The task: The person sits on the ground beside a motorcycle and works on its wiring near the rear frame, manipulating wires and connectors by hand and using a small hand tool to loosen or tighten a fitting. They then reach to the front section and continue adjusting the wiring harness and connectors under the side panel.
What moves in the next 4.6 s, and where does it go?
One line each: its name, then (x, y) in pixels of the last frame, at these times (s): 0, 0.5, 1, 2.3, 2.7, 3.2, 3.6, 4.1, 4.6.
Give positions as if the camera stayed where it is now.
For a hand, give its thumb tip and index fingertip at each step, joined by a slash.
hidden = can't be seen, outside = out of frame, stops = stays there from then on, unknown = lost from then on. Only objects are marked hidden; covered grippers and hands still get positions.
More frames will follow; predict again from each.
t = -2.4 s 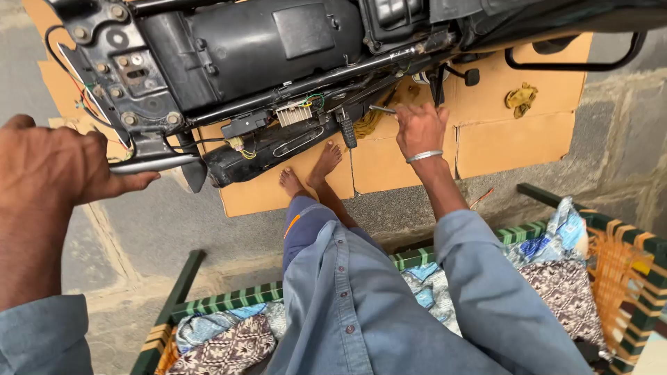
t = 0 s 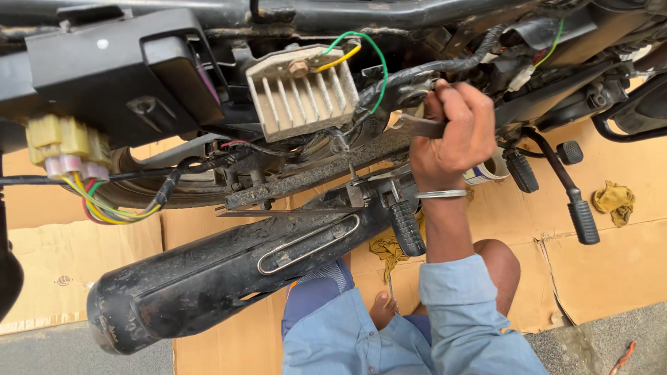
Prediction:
metal combination wrench: (427, 127) (426, 121) (421, 132) (433, 126) (432, 118) (430, 112) (506, 124) (462, 89) (462, 82)
right hand: (431, 87)/(444, 87) (428, 83)/(445, 81) (425, 94)/(435, 85) (437, 99)/(435, 87) (427, 95)/(436, 95) (413, 88)/(436, 102) (510, 111)/(484, 115) (471, 90)/(477, 86) (477, 88)/(484, 86)

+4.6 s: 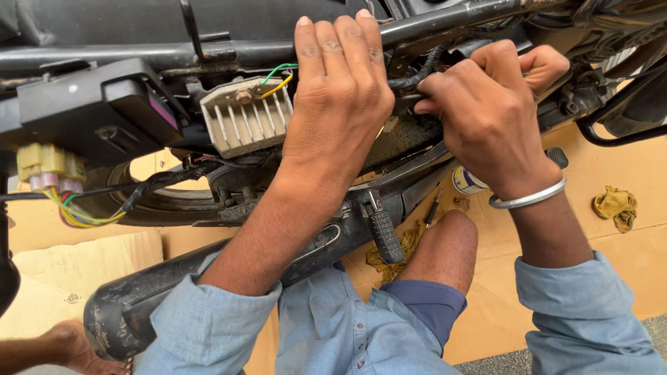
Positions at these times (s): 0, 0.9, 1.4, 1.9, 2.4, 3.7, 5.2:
metal combination wrench: (419, 97) (447, 58) (438, 98) (398, 128) (437, 91) (436, 120) (428, 107)
left hand: (349, 63)/(352, 5) (362, 68)/(362, 10) (357, 66)/(364, 16) (354, 74)/(370, 1) (350, 58)/(359, 3) (342, 62)/outside (339, 66)/outside
right hand: (433, 102)/(438, 100) (432, 89)/(442, 102) (428, 102)/(457, 102) (406, 138)/(407, 142) (438, 97)/(462, 94) (447, 117)/(456, 117) (452, 108)/(464, 108)

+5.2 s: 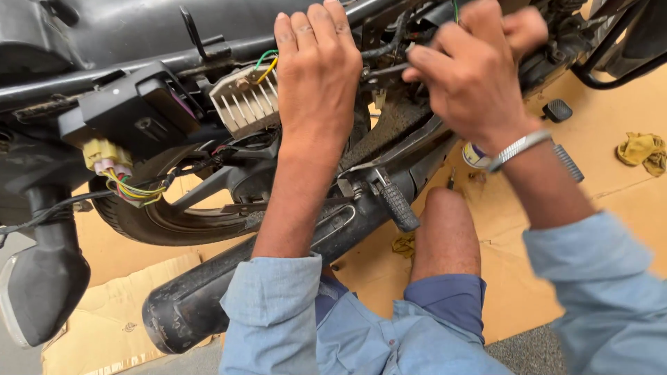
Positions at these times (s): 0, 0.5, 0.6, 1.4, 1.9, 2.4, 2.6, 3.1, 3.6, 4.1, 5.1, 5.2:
metal combination wrench: (396, 70) hidden hidden hidden hidden (377, 57) (383, 69) (393, 82) (387, 113) (380, 65) outside (377, 13)
left hand: (318, 58)/outside (324, 52)/outside (326, 50)/outside (325, 68)/(321, 0) (334, 93)/(321, 1) (318, 75)/(311, 4) (315, 79)/(304, 8) (309, 74)/(296, 18) (312, 82)/(305, 14) (320, 84)/(304, 12) (343, 100)/(323, 10) (339, 101)/(322, 10)
right hand: (416, 65)/(425, 63) (386, 47)/(393, 37) (382, 48)/(392, 36) (372, 65)/(368, 38) (384, 65)/(390, 44) (391, 61)/(409, 50) (392, 61)/(413, 56) (394, 81)/(406, 85) (386, 125)/(378, 133) (407, 45)/(416, 50) (381, 53)/(400, 43) (389, 53)/(406, 44)

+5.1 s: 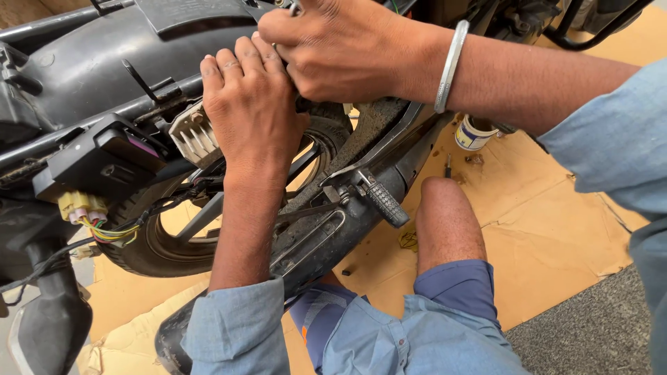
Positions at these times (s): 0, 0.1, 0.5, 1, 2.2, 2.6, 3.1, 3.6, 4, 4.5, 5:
metal combination wrench: (293, 12) (300, 28) (322, 77) (332, 75) (392, 109) (403, 110) (397, 99) (396, 98) (328, 65) hidden hidden
left hand: (293, 111)/(250, 33) (291, 113)/(250, 34) (283, 111)/(240, 35) (266, 101)/(236, 44) (254, 54)/(236, 40) (266, 49)/(246, 39) (267, 54)/(247, 47) (251, 60)/(232, 33) (271, 76)/(232, 33) (274, 77)/(241, 34) (277, 77)/(236, 36)
right hand: (311, 64)/(327, 52) (320, 62)/(335, 52) (335, 53)/(347, 52) (343, 63)/(353, 62) (384, 108)/(387, 118) (363, 127)/(353, 129) (359, 124)/(357, 128) (403, 87)/(385, 123) (350, 51)/(329, 36) (332, 59)/(340, 46) (309, 68)/(297, 41)

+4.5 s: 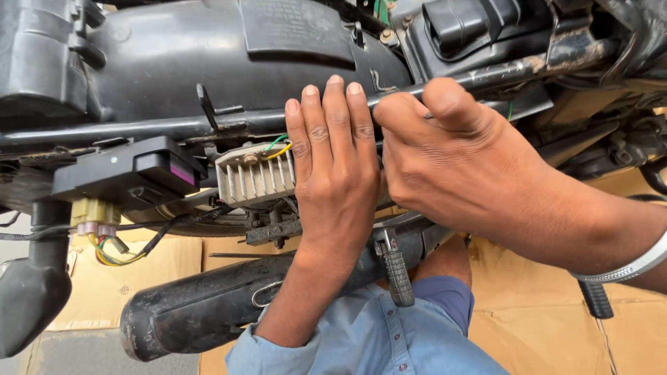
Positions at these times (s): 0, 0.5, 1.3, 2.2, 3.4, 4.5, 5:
metal combination wrench: hidden hidden (417, 138) (469, 99) (433, 154) hidden hidden
left hand: (357, 134)/(345, 84) (360, 135)/(339, 84) (359, 132)/(335, 86) (351, 113)/(319, 87) (353, 135)/(337, 80) (364, 142)/(336, 84) (365, 140)/(340, 91)
right hand: (428, 150)/(443, 144) (401, 152)/(401, 121) (439, 149)/(443, 151) (483, 117)/(476, 110) (449, 147)/(457, 147) (398, 155)/(410, 155) (392, 172)/(389, 144)

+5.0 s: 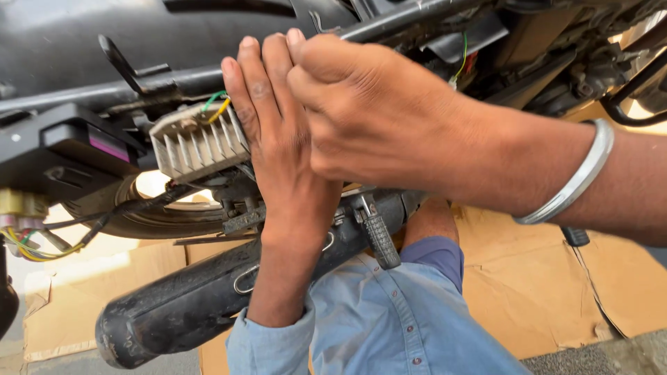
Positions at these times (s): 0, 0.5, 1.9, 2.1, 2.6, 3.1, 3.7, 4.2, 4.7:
metal combination wrench: hidden hidden (378, 111) (382, 102) hidden hidden (362, 101) stops
left hand: (323, 93)/(286, 38) (351, 109)/(295, 28) (338, 126)/(283, 38) (348, 129)/(280, 34) (317, 113)/(289, 42) (315, 111)/(283, 44) (349, 129)/(287, 40) (349, 119)/(290, 37) (347, 121)/(293, 40)
right hand: (351, 116)/(343, 87) (383, 93)/(394, 82) (386, 109)/(396, 103) (393, 93)/(405, 97) (340, 112)/(349, 94) (344, 120)/(329, 76) (377, 88)/(401, 86) (381, 104)/(396, 94) (382, 92)/(409, 89)

